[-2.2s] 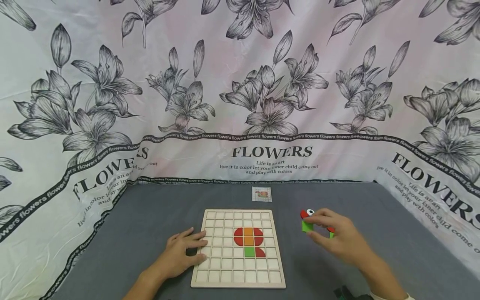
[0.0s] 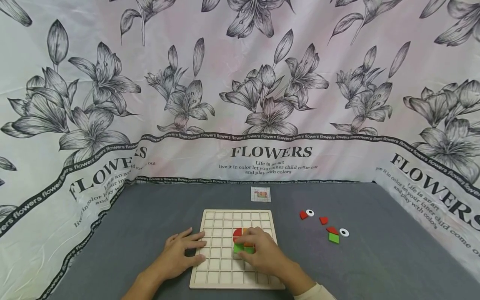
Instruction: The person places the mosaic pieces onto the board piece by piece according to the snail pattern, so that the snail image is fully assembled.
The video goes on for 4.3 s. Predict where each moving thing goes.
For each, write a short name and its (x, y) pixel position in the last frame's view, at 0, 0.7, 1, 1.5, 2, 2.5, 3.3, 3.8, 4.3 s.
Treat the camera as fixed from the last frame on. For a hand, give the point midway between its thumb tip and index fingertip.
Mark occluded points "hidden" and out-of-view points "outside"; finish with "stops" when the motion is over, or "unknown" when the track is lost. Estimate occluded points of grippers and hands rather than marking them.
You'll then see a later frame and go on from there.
right hand: (239, 247) (241, 248) (245, 240) (273, 224) (307, 216) (332, 212) (335, 227) stops

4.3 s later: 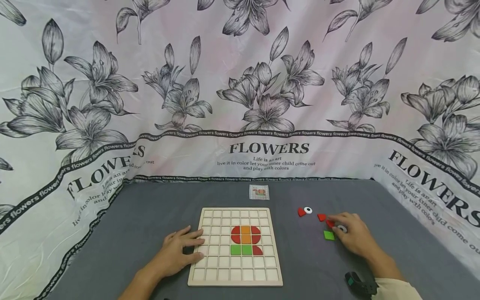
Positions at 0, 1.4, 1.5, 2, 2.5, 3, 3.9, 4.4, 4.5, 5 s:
red quarter-circle mosaic tile: (330, 224) (277, 219) (269, 221) (245, 227) (231, 235) (225, 243) (225, 249) stops
right hand: (332, 221) (280, 221) (273, 223) (249, 228) (235, 235) (229, 243) (231, 247) (249, 224) (257, 220) (300, 212)

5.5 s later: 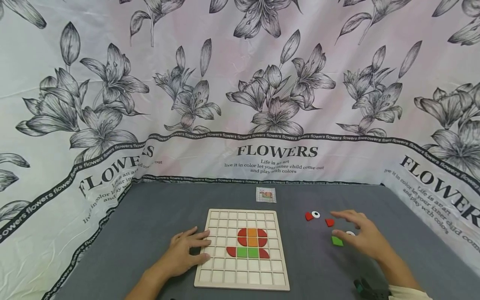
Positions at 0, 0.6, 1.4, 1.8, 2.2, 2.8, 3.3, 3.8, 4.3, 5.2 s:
green square mosaic tile: (337, 241) (336, 241) (333, 232) (325, 224) (314, 220) (281, 218) (255, 222) (242, 225) (235, 233) (231, 241)
right hand: (332, 221) (335, 235) (333, 232) (324, 224) (314, 220) (283, 218) (257, 222) (244, 225) (236, 233) (236, 234)

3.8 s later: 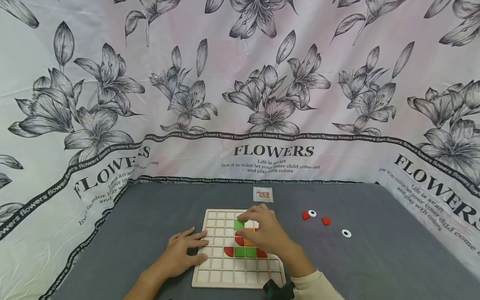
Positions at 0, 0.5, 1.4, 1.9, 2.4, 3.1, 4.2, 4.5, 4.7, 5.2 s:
green square mosaic tile: (239, 225) (232, 233) (229, 241) stops
red quarter-circle mosaic tile: (326, 221) (326, 221) (326, 221) (326, 221) hidden hidden (325, 219) (324, 219) (322, 215) (309, 205)
right hand: (241, 225) (233, 233) (233, 233) (257, 212) (292, 201) (319, 207) (325, 218) (324, 220) (321, 216) (308, 206)

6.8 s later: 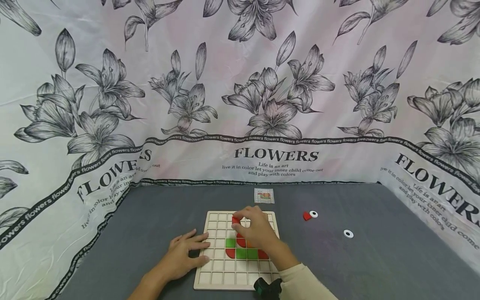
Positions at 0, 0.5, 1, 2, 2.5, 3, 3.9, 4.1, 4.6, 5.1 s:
red quarter-circle mosaic tile: (236, 220) (233, 228) (230, 233) stops
red quarter-circle mosaic tile: (307, 216) (307, 216) (307, 216) (307, 216) (307, 216) (306, 215) (298, 207) (293, 202) (273, 201) (244, 208)
right hand: (236, 220) (232, 228) (233, 229) (282, 197) (304, 199) (308, 211) (301, 206) (296, 202) (276, 201) (247, 208)

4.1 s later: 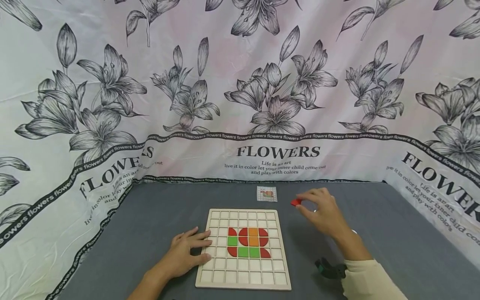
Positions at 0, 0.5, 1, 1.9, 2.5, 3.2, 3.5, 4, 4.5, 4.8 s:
red quarter-circle mosaic tile: (296, 202) (276, 200) (246, 207) (223, 224) (223, 231) stops
right hand: (299, 202) (279, 200) (250, 207) (227, 222) (227, 228) (229, 221) (241, 208) (279, 200) (314, 203) (331, 208)

